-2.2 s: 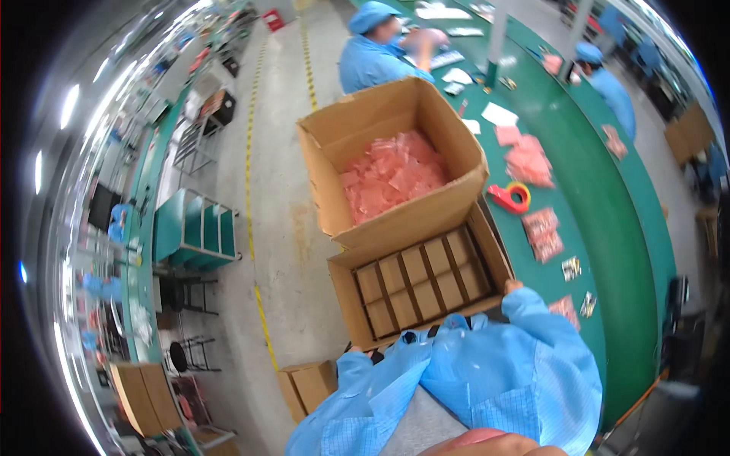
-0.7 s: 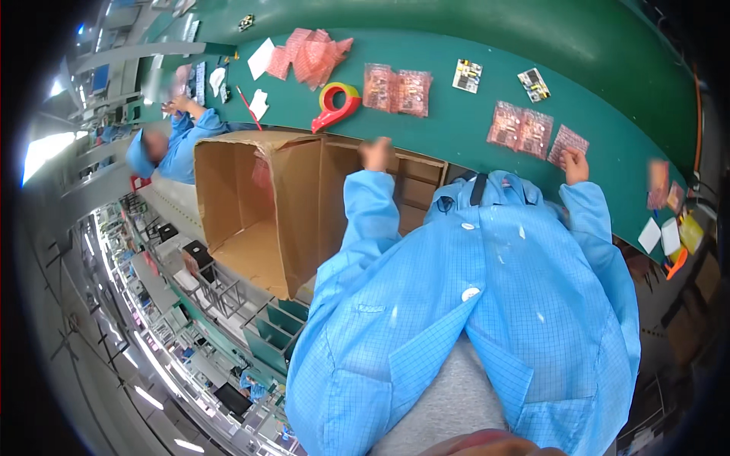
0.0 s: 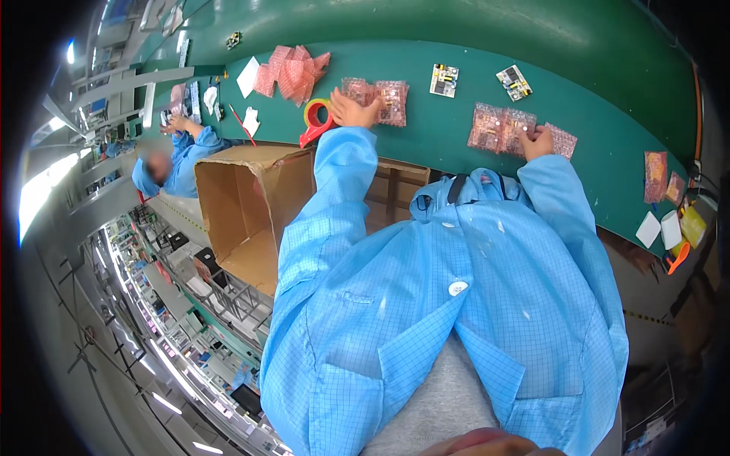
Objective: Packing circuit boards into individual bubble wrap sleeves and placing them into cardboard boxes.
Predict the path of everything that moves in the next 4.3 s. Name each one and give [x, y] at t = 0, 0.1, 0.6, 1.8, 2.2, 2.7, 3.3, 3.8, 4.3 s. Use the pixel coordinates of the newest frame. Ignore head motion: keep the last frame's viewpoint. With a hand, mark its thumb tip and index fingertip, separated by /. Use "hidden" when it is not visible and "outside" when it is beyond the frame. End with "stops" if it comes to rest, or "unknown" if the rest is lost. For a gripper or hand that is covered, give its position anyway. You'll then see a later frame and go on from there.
small circuit board: [514, 82] [514, 82] [505, 77] [596, 166] [488, 117] [494, 122] [506, 129] [495, 135] [479, 136]
pink bubble wrap sleeve: [558, 141] [558, 141] [558, 141] hidden hidden [454, 119] [455, 126] stops
bunch of bubble-wrapped circuit boards: [502, 130] [502, 130] [502, 130] [547, 135] [563, 139] stops
left hand: [372, 98]/[340, 90] [387, 99]/[357, 85] [457, 170]/[452, 155] [526, 154]/[526, 124] [477, 125]/[484, 123] [441, 128]/[444, 136] [457, 138]/[457, 122] [459, 137]/[457, 133] [457, 137]/[455, 133]
right hand: [516, 132]/[534, 127] [520, 116]/[541, 110] [505, 96]/[519, 78] [571, 163]/[581, 162] [489, 138]/[500, 115] [488, 136]/[500, 116] [508, 138]/[516, 124] [503, 146]/[506, 130] [492, 145]/[491, 123]

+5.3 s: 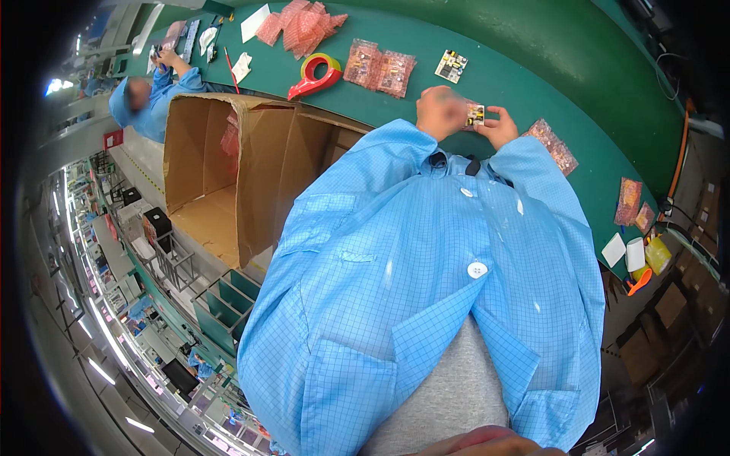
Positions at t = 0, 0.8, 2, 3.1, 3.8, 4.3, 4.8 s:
small circuit board: [471, 115] [459, 114] hidden [526, 133] stops
small circuit board: [451, 66] [451, 66] [455, 67] [480, 119] [473, 123] [468, 121] [469, 117]
pink bubble wrap sleeve: [452, 111] [459, 114] hidden [526, 133] stops
pink bubble wrap sleeve: hidden hidden hidden [444, 83] [437, 113] stops
left hand: [461, 118]/[459, 114] [456, 113]/[444, 100] [462, 87]/[443, 65] [431, 109]/[433, 100] [450, 122]/[449, 120] stops
right hand: [476, 126]/[489, 109] [474, 126]/[475, 110] [468, 79]/[477, 63] [482, 131]/[492, 117] [478, 132]/[480, 124] stops

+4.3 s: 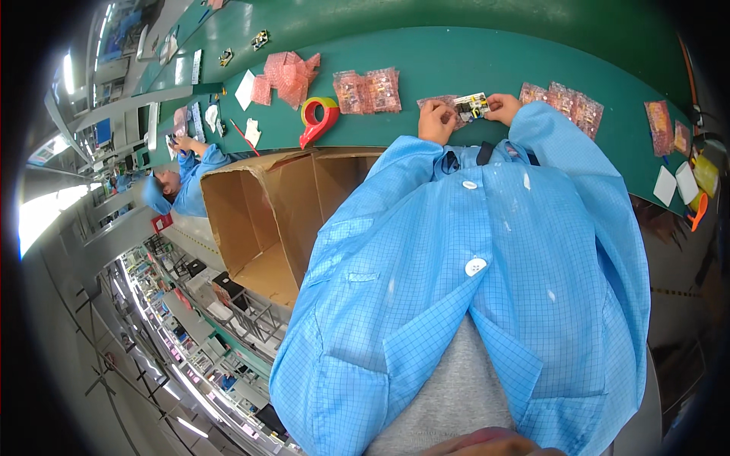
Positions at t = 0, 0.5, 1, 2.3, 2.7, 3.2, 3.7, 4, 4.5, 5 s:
small circuit board: [534, 95] [534, 95] [534, 95] [534, 95] [534, 95] [529, 106] [519, 101] [491, 95] hidden hidden
small circuit board: [471, 107] [470, 103] [469, 106] [464, 99] [476, 104] [504, 95] [490, 80] [466, 79] [482, 75] hidden
pink bubble wrap sleeve: [534, 95] [534, 95] [534, 95] [534, 95] [534, 95] [529, 106] [519, 101] [491, 95] hidden hidden
pink bubble wrap sleeve: [439, 111] [438, 110] [447, 107] [461, 97] [471, 103] [498, 96] [482, 81] [461, 80] [480, 78] hidden
bunch of bubble-wrapped circuit boards: [575, 108] [575, 108] [575, 108] [575, 108] [575, 108] [575, 108] [556, 104] [525, 89] [522, 94] [513, 88]
left hand: [453, 116]/[452, 114] [451, 113]/[449, 112] [456, 113]/[453, 110] [465, 103]/[462, 97] [471, 95]/[456, 84] [492, 112]/[475, 84] [500, 95]/[465, 70] [481, 96]/[443, 74] [494, 93]/[463, 74] [515, 100]/[491, 78]
right hand: [484, 115]/[482, 105] [483, 113]/[482, 102] [482, 113]/[484, 100] [475, 107]/[478, 93] [489, 108]/[486, 94] [532, 117]/[537, 111] [555, 110]/[582, 118] [532, 97]/[557, 98] [519, 97]/[539, 95] [511, 102]/[536, 82]

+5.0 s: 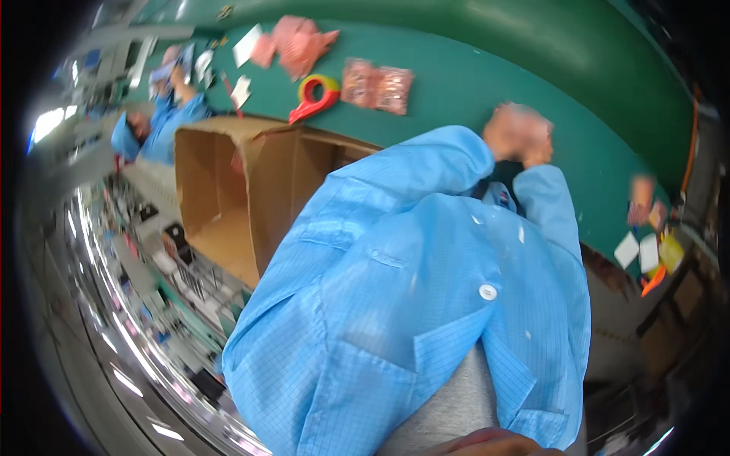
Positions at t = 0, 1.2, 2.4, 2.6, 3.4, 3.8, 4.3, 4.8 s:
bunch of bubble-wrapped circuit boards: [376, 87] [410, 100] [440, 124] [438, 127] [392, 171] [405, 156] [407, 154] [396, 161]
left hand: [521, 141]/[507, 113] [403, 109]/[383, 96] [438, 138]/[418, 106] [434, 138]/[415, 108] [392, 175]/[375, 162] [401, 159]/[393, 148] [404, 166]/[394, 153] [426, 224]/[420, 212]
right hand: [515, 139]/[545, 129] [413, 108]/[414, 97] [455, 137]/[464, 111] [454, 136]/[463, 117] [396, 172]/[403, 170] [411, 170]/[415, 172] [426, 162]/[430, 163] [415, 184]/[413, 179]

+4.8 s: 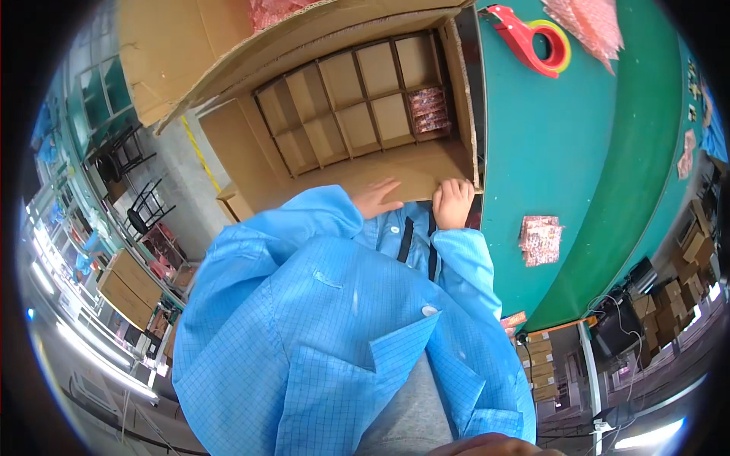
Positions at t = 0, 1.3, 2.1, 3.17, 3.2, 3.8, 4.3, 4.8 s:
left hand: [400, 206]/[398, 181] [463, 260]/[465, 237] [433, 222]/[443, 211] [454, 252]/[454, 236] [457, 254]/[457, 239] [443, 251]/[438, 233] [435, 234]/[437, 219] [460, 264]/[455, 249]
right hand: [444, 182]/[447, 175] [495, 259]/[493, 243] [485, 285]/[493, 266] [480, 271]/[486, 259] [481, 270]/[488, 259] [476, 272]/[477, 272] [472, 273]/[472, 263] [497, 285]/[494, 274]

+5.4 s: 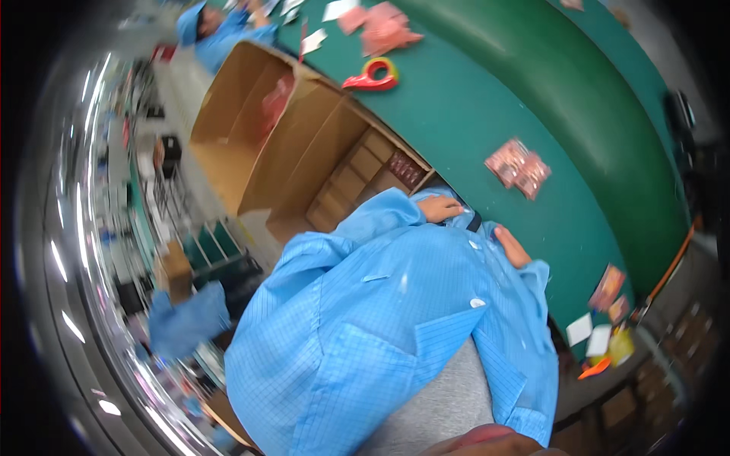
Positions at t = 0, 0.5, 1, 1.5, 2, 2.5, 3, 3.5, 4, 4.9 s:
red tape dispenser with yellow tape: [373, 76] [373, 76] [377, 84] [369, 94] [354, 80] stops
pink bubble wrap sleeve: hidden hidden [378, 39] [377, 41] [389, 33] [368, 45] [379, 35] [461, 114] [487, 147] [475, 125]
pink bubble wrap sleeve: hidden hidden hidden hidden [354, 43] [365, 52] [358, 49] [376, 67] [433, 102] [429, 101]
left hand: [455, 212]/[457, 206] [386, 94]/[387, 104] [381, 92]/[375, 92] [375, 109]/[378, 117] [355, 52]/[342, 53] [359, 64]/[351, 59] [357, 53]/[358, 50] [397, 68]/[394, 67] [442, 120]/[439, 119] [427, 118]/[432, 113]
right hand: [494, 232]/[489, 230] [467, 146]/[465, 147] [427, 66]/[427, 64] [384, 39]/[391, 27] [405, 37]/[405, 36] [375, 40]/[376, 33] [380, 38]/[382, 32] [475, 115]/[477, 113] [497, 156]/[501, 154] [485, 131]/[497, 123]

